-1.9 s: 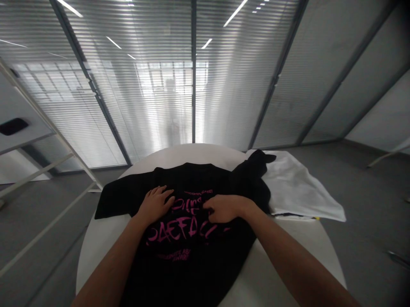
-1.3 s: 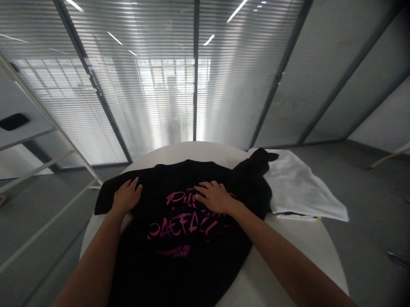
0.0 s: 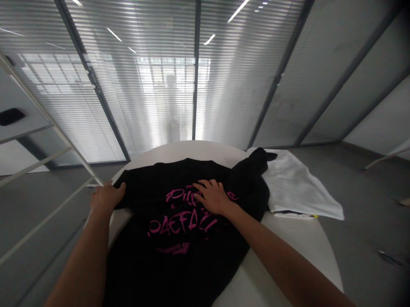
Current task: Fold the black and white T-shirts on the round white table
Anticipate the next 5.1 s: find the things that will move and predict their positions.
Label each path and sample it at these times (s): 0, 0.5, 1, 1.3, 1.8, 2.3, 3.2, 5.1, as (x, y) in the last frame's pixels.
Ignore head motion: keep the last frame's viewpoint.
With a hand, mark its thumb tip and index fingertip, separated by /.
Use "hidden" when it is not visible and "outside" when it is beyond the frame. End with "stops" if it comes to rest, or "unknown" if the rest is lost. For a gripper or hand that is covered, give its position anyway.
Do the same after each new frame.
left hand: (126, 184)/(111, 183) (112, 181)/(109, 185) (116, 173)/(118, 175) (149, 155)/(149, 155) (166, 176)/(166, 172) (157, 177)/(156, 171) (176, 184)/(175, 173) (135, 165)/(134, 160)
right hand: (195, 194)/(193, 185) (195, 194)/(194, 184) (194, 193)/(193, 184) (195, 194)/(193, 184) (195, 194)/(194, 184) (193, 194)/(191, 187) (193, 204)/(190, 188) (212, 185)/(208, 177)

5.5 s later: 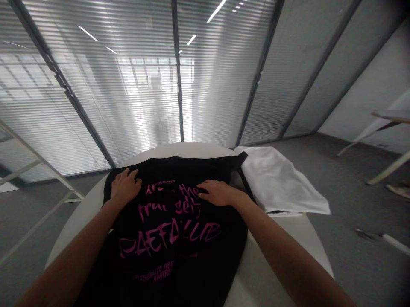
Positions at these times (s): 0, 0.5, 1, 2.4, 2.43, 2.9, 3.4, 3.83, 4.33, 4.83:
left hand: (138, 179)/(135, 171) (151, 187)/(151, 178) stops
right hand: (198, 194)/(196, 187) (231, 162)/(236, 152) (214, 175)/(215, 166) unknown

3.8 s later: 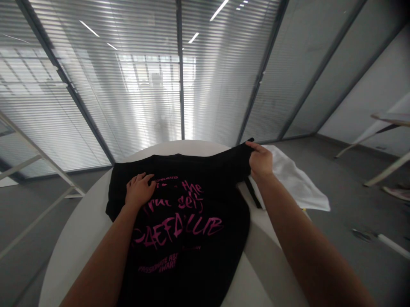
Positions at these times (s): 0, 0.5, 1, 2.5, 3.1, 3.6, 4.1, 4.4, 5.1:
left hand: (154, 181)/(153, 175) (154, 181)/(153, 175) (154, 181)/(153, 175) (194, 159)/(197, 158) (195, 169)/(195, 164) (196, 167)/(195, 163) (196, 167)/(195, 162) (193, 171)/(192, 166) (155, 206)/(156, 193)

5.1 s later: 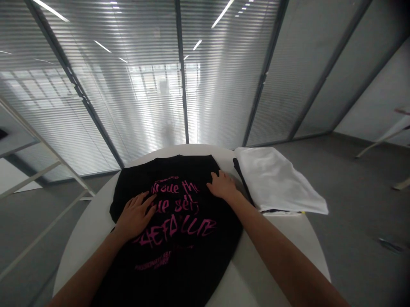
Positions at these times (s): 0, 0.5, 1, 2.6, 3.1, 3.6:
black T-shirt with pink lettering: (172, 229) (170, 229) (170, 230) (166, 233) (165, 239) (168, 237)
left hand: (154, 207)/(155, 195) (154, 206)/(155, 195) (152, 210)/(154, 199) (126, 215)/(126, 197) (119, 231)/(121, 214) unknown
right hand: (208, 183)/(213, 174) (202, 236)/(206, 225) (214, 219)/(209, 221) (224, 215)/(220, 182) (236, 181)/(233, 167) (227, 195)/(222, 184)

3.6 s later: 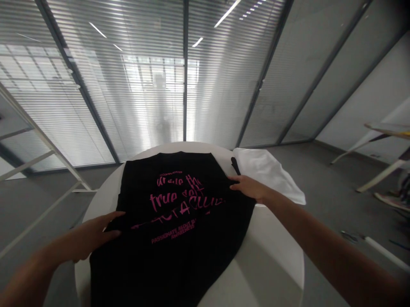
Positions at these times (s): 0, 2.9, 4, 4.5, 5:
black T-shirt with pink lettering: (176, 222) (165, 208) (191, 198) stops
right hand: (229, 188)/(223, 178) (189, 180)/(182, 175) (212, 196)/(209, 176) (220, 186)/(217, 175) (214, 195)/(211, 186)

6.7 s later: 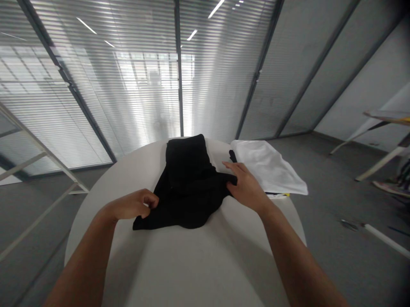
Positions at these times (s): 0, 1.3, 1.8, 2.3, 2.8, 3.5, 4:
black T-shirt with pink lettering: (188, 186) (189, 195) (187, 194) (188, 195) (185, 194) stops
left hand: (144, 215)/(147, 212) (170, 191)/(177, 188) (159, 199)/(174, 193) (166, 208)/(181, 189) (165, 189)/(163, 189) (155, 179)/(152, 180) (156, 180)/(155, 180)
right hand: (230, 182)/(222, 163) (239, 227)/(212, 203) (219, 204)/(213, 199) (215, 216)/(202, 201) (202, 229)/(194, 206) (198, 211)/(188, 212) (186, 243)/(184, 221)

